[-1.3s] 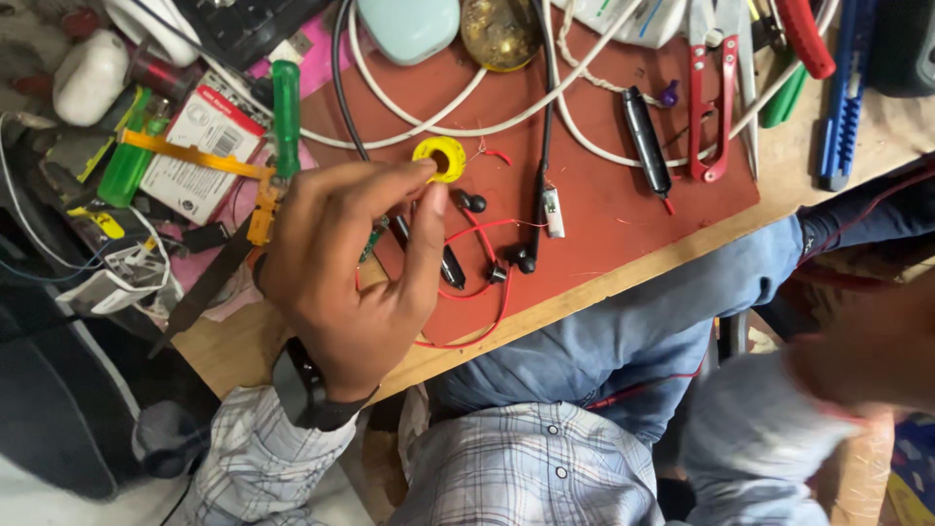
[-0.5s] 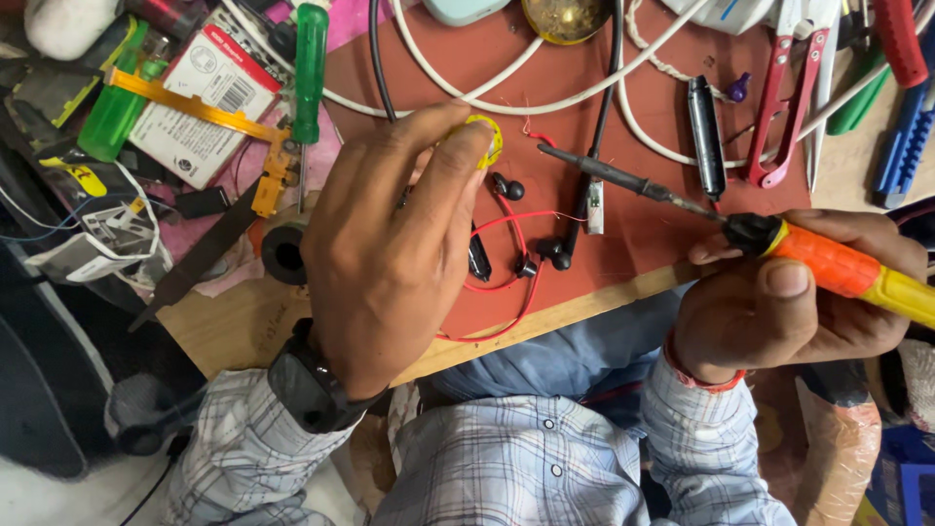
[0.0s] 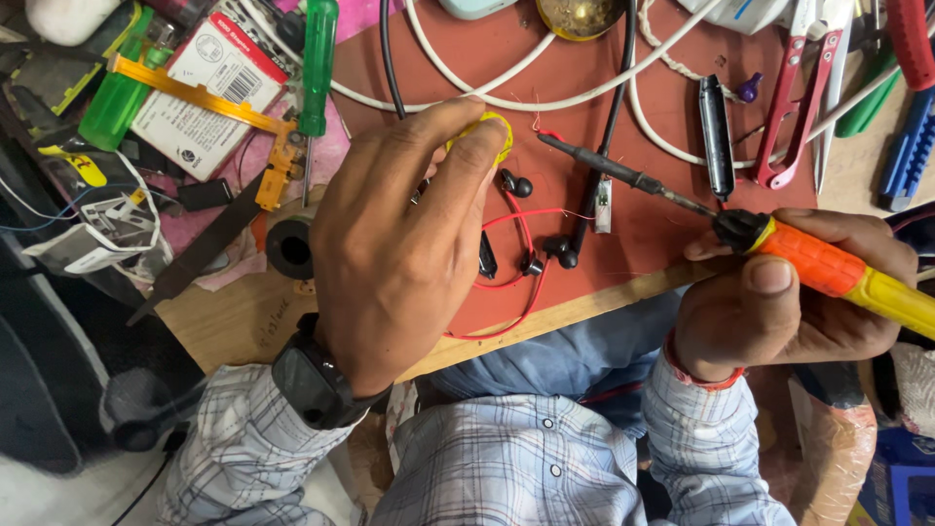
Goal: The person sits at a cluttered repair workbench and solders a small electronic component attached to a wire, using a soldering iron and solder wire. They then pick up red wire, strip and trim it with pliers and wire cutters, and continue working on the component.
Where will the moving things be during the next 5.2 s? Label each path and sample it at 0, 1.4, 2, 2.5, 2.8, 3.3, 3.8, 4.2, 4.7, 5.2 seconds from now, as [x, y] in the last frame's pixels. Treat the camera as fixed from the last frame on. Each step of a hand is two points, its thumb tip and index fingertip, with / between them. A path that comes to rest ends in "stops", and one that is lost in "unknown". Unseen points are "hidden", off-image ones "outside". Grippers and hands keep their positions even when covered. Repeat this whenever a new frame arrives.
orange and yellow soldering iron: [748, 232] [818, 290] [818, 286] [839, 287] [840, 289] [836, 287] [839, 285] [844, 284] [846, 283] [857, 285]
black earbud with looped red wire: [526, 213] [527, 263] [565, 248] hidden hidden hidden hidden hidden hidden hidden
small silver battery: [603, 206] [604, 210] [607, 200] [610, 193] [610, 192] stops
left hand: [480, 163]/[489, 124] [589, 237]/[591, 223] [604, 223]/[594, 215] [615, 229]/[598, 222] [616, 231]/[600, 222] [615, 230]/[603, 223] stops
right hand: [788, 255]/[809, 219] [893, 304]/[833, 289] [851, 293]/[869, 274] [900, 303]/[838, 283] [905, 300]/[832, 284] [911, 298]/[832, 274] [904, 294]/[850, 261] [900, 295]/[847, 265] [903, 312]/[840, 267] [906, 297]/[825, 285]

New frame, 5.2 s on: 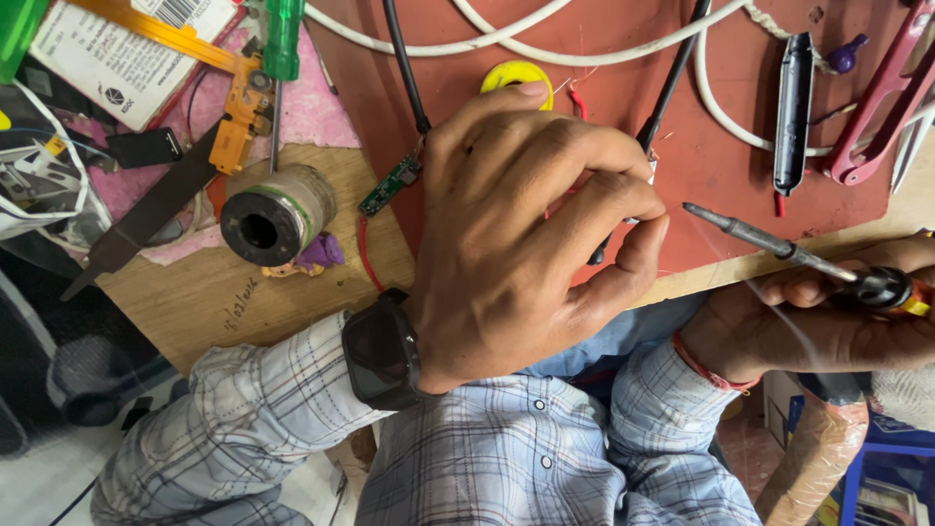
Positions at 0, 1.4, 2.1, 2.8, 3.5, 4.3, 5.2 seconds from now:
right hand: outside/[848, 284] outside/[866, 283] outside/[865, 287] outside/[886, 273] outside/[896, 263] outside/[901, 257] outside/[862, 296]

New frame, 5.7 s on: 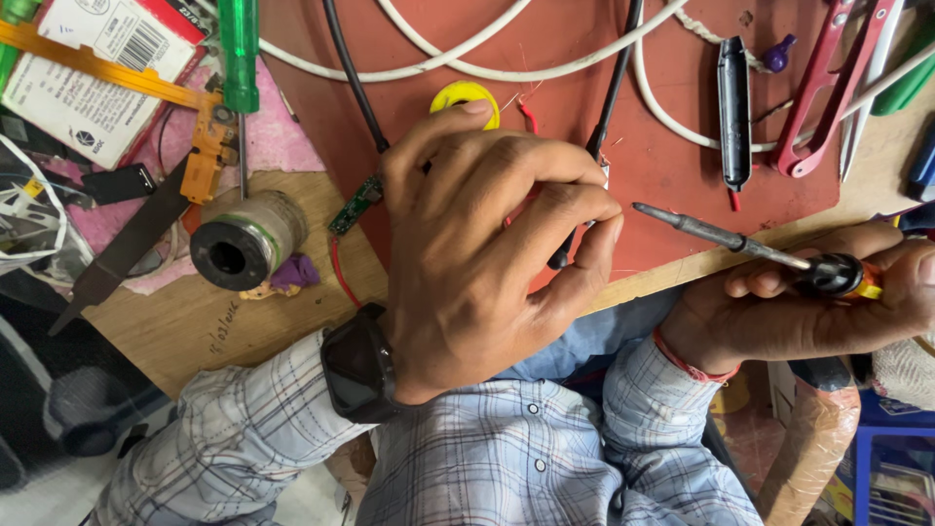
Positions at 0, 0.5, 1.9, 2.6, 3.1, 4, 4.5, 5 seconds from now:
orange and yellow soldering iron: [836, 275] [835, 275] outside [793, 285] [768, 273] [783, 276] [781, 246] [804, 287]
black earbud with looped red wire: hidden hidden [556, 223] [542, 228] [532, 227] [541, 243] [540, 239] [534, 246]
small silver battery: [605, 175] [605, 175] [611, 211] [601, 207] stops
left hand: [599, 216]/[599, 214] [602, 215]/[598, 213] [519, 234]/[535, 193] [569, 214]/[578, 187] [577, 236]/[588, 157] [588, 235]/[594, 175] [596, 237]/[590, 185] [590, 239]/[591, 200]
right hand: outside/[823, 280] outside/[827, 280] [854, 375]/[916, 376] [651, 278]/[732, 317] [623, 254]/[697, 304] [639, 256]/[718, 305] [647, 237]/[710, 283] [646, 266]/[737, 313]

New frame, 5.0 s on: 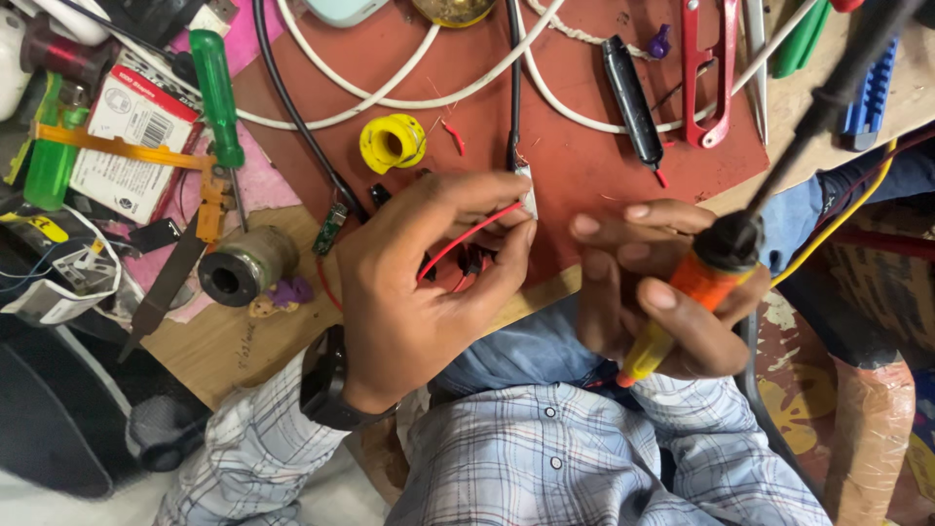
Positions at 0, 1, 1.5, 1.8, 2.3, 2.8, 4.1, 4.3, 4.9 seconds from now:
orange and yellow soldering iron: [730, 243] [697, 282] [691, 288] [705, 317] [746, 309] [766, 297] [726, 301] stops
black earbud with looped red wire: [465, 235] [451, 247] [451, 273] [450, 273] [446, 276] [447, 272] [447, 284] stops
left hand: [522, 224]/[506, 188] [505, 233]/[508, 199] [496, 233]/[509, 195] [494, 235]/[507, 197] [496, 236]/[506, 194] [489, 242]/[502, 200] stops
right hand: [597, 246]/[657, 273] [603, 284]/[632, 300] [623, 309]/[616, 287] [602, 310]/[622, 296] [766, 351]/[766, 300] [817, 350]/[806, 277] [804, 352]/[733, 298] [811, 352]/[737, 295] [818, 354]/[743, 295]

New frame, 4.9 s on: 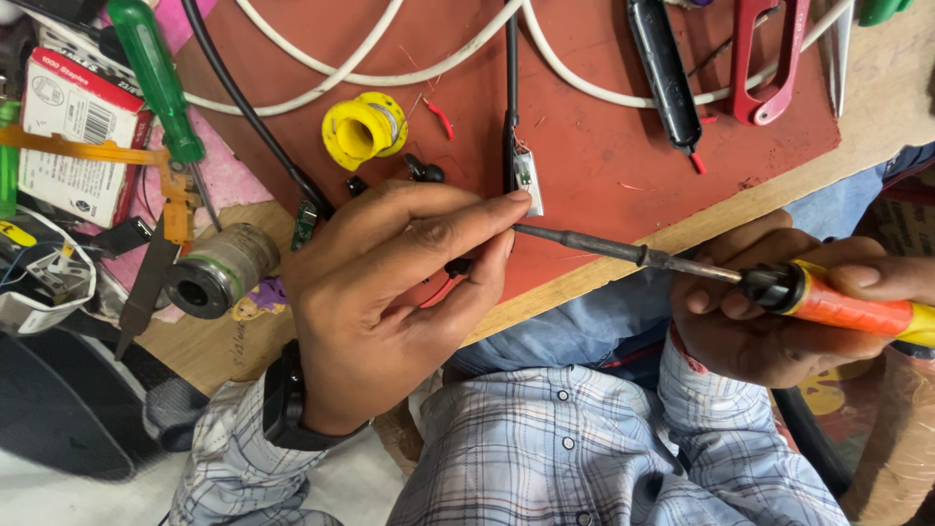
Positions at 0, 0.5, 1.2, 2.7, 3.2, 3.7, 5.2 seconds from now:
black earbud with looped red wire: [447, 281] [447, 280] [450, 280] [445, 173] [445, 173] [445, 173] [705, 230]
black earbud with long red wire: hidden hidden hidden [456, 364] [456, 364] [456, 364] [498, 287]
small silver battery: [527, 183] [526, 182] [526, 182] [534, 223] stops
left hand: [500, 235]/[514, 185] [497, 235]/[511, 185] [496, 236]/[510, 186] [393, 246]/[336, 190] [270, 278]/[203, 277] [118, 251]/[39, 247] [532, 321]/[548, 295]

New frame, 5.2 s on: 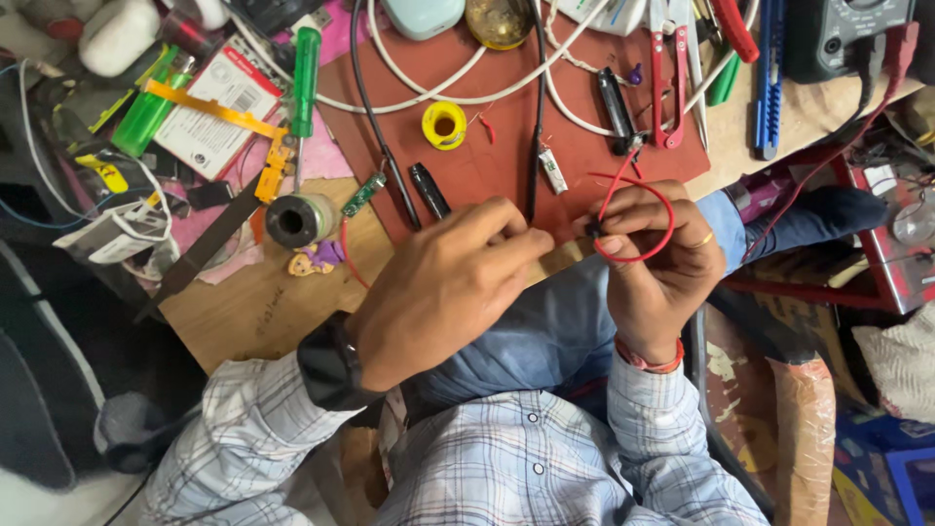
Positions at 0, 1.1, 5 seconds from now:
black earbud with looped red wire: [636, 222] [615, 241] hidden
left hand: [531, 266]/[545, 239] [554, 273]/[550, 237] unknown
right hand: [602, 231]/[622, 221] [572, 249]/[591, 246] unknown

